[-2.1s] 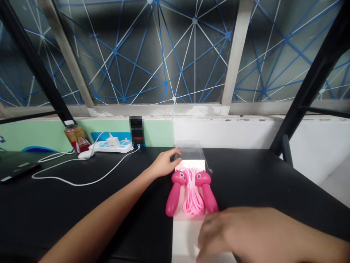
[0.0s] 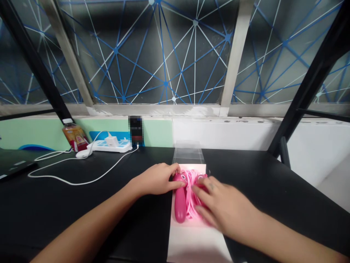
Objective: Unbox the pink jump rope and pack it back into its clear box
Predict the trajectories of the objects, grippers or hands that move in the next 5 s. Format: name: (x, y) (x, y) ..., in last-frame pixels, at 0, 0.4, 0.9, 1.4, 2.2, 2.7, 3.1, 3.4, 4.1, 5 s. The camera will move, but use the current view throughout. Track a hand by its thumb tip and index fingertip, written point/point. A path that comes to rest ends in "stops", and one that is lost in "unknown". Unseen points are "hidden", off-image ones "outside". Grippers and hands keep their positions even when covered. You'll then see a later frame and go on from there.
pink jump rope: (190, 193) (192, 190) (190, 193) (190, 190) (191, 183) (193, 177) (194, 174) (193, 165) (190, 164) (191, 161)
white and pink cardboard insert: (194, 226) (194, 220) (193, 227) (193, 220) (195, 210) (193, 204) (195, 199) (194, 186) (191, 179) (192, 176)
clear plastic box: (188, 154) (189, 154) (188, 155) (188, 156) (189, 157) (192, 160) (193, 161) (193, 161) (190, 166) (191, 167)
left hand: (184, 185)/(178, 178) (179, 169)/(180, 166) (175, 167)/(179, 158) (174, 169)/(182, 162) (174, 169)/(182, 167) (179, 173)/(187, 167) (178, 173)/(187, 167) (179, 174)/(188, 171) (183, 189)/(186, 171) (179, 182)/(180, 174)
right hand: (198, 204)/(193, 190) (198, 212)/(183, 200) (198, 224)/(184, 208) (197, 215)/(183, 203) (198, 204)/(185, 194) (196, 225)/(188, 208) (197, 256)/(186, 226) (200, 225)/(187, 203) (205, 182)/(201, 167) (209, 184)/(205, 176)

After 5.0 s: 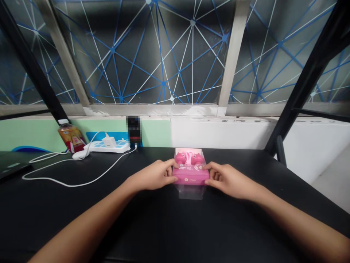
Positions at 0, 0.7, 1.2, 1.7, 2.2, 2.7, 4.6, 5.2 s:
pink jump rope: (189, 159) (189, 159) (189, 159) (189, 159) (189, 159) (189, 159) (191, 192) (190, 193)
white and pink cardboard insert: (190, 174) (189, 173) (190, 174) (190, 174) (190, 174) (190, 175) (192, 224) (192, 224)
clear plastic box: (189, 165) (189, 165) (190, 165) (190, 166) (189, 166) (189, 166) (187, 154) (185, 153)
left hand: (177, 180)/(179, 173) (177, 177)/(178, 173) (178, 177)/(179, 174) (180, 178)/(182, 172) (176, 178)/(183, 173) (173, 178)/(182, 173) (176, 159)/(179, 155) (180, 184)/(178, 180)
right hand: (207, 181)/(203, 173) (204, 183)/(200, 183) (203, 182)/(201, 181) (205, 179)/(197, 173) (206, 179)/(196, 176) (211, 179)/(196, 175) outside (201, 183)/(201, 179)

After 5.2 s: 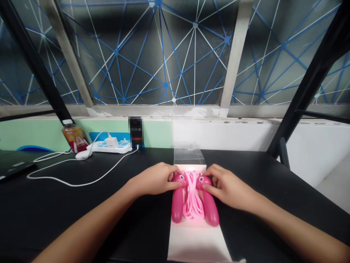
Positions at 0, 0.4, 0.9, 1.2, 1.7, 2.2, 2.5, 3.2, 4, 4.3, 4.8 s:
pink jump rope: (192, 194) (191, 192) (191, 193) (193, 187) (190, 191) (192, 191) (194, 190) (195, 175) (192, 166) (192, 164) (191, 159)
white and pink cardboard insert: (195, 225) (195, 225) (195, 225) (195, 218) (194, 226) (195, 224) (196, 221) (194, 202) (192, 184) (194, 183) (192, 175)
clear plastic box: (189, 155) (189, 155) (189, 155) (189, 155) (188, 153) (188, 155) (189, 154) (194, 159) (192, 162) (192, 164) (192, 166)
left hand: (183, 184)/(180, 180) (181, 184)/(178, 179) (185, 184)/(181, 177) (186, 177)/(182, 173) (177, 165)/(180, 159) (176, 168)/(179, 163) (177, 166)/(180, 161) (181, 174)/(190, 169) (181, 176)/(187, 173) (185, 186)/(189, 172) (179, 177)/(182, 171)
right hand: (203, 184)/(203, 180) (205, 183)/(203, 178) (197, 206)/(190, 191) (197, 209)/(183, 200) (197, 216)/(183, 207) (197, 215)/(185, 204) (199, 213)/(186, 202) (196, 217)/(189, 204) (207, 197)/(195, 188) (207, 184)/(202, 166) (209, 181)/(205, 173)

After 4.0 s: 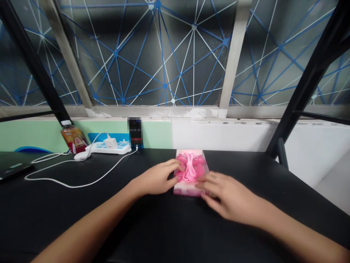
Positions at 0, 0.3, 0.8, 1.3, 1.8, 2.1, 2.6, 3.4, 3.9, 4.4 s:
white and pink cardboard insert: (190, 185) (193, 184) (191, 176) (191, 176) (191, 174) (191, 175) (191, 175) (191, 175) (191, 176) (192, 188)
left hand: (179, 177)/(186, 174) (183, 187)/(187, 174) (177, 178)/(180, 172) (176, 179)/(180, 174) (178, 178)/(181, 175) (179, 178)/(182, 175) (182, 179)/(181, 177) (179, 178)/(182, 175) (176, 177)/(184, 173) (181, 178)/(185, 175)
right hand: (206, 198)/(194, 189) (206, 185)/(200, 167) (208, 182)/(204, 174) (210, 184)/(203, 174) (209, 183)/(202, 185) (203, 200)/(200, 186) (206, 179)/(199, 176) (208, 181)/(199, 176) (206, 176)/(200, 174) (208, 198)/(198, 174)

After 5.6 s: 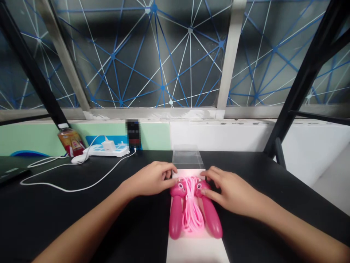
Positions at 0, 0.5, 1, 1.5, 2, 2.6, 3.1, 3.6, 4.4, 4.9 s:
pink jump rope: (192, 203) (188, 202) (186, 203) (187, 194) (188, 196) (189, 187) (190, 183) (187, 172) (187, 170) (186, 167)
white and pink cardboard insert: (195, 237) (195, 237) (195, 237) (191, 226) (191, 228) (193, 215) (192, 210) (189, 195) (190, 188) (189, 181)
clear plastic box: (187, 158) (187, 158) (187, 158) (187, 158) (186, 160) (187, 161) (189, 165) (189, 166) (188, 169) (188, 171)
left hand: (180, 181)/(178, 177) (180, 191)/(174, 188) (178, 194)/(175, 185) (180, 184)/(178, 177) (174, 171)/(177, 165) (174, 179)/(179, 177) (175, 180)/(184, 173) (176, 180)/(183, 176) (177, 207)/(185, 176) (177, 187)/(181, 176)
right hand: (204, 191)/(201, 179) (200, 188)/(199, 186) (196, 192)/(196, 183) (194, 218)/(181, 205) (194, 223)/(180, 208) (193, 204)/(183, 194) outside/(182, 245) (194, 240)/(182, 206) (202, 191)/(196, 172) (204, 190)/(199, 174)

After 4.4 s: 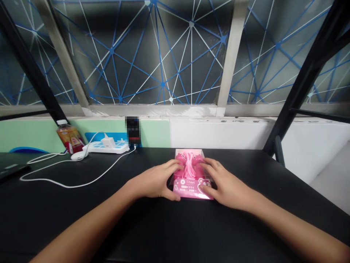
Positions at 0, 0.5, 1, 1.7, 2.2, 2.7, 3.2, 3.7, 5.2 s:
white and pink cardboard insert: (191, 183) (190, 176) (190, 175) (191, 176) (189, 175) (189, 175) (189, 175) (190, 177) (196, 221)
clear plastic box: (189, 164) (189, 167) (189, 166) (190, 167) (189, 165) (190, 167) (189, 166) (189, 167) (191, 153)
left hand: (178, 202)/(186, 171) (178, 182)/(183, 171) (176, 179)/(179, 175) (176, 179)/(178, 175) (176, 178)/(178, 174) (179, 179)/(178, 176) (178, 178)/(179, 176) (175, 179)/(179, 173) (179, 158)/(179, 153)
right hand: (204, 186)/(198, 167) (206, 185)/(200, 169) (208, 179)/(201, 172) (206, 181)/(201, 171) (203, 203)/(201, 186) (205, 179)/(200, 176) (206, 180)/(198, 177) (205, 177)/(198, 172) (210, 206)/(204, 211)

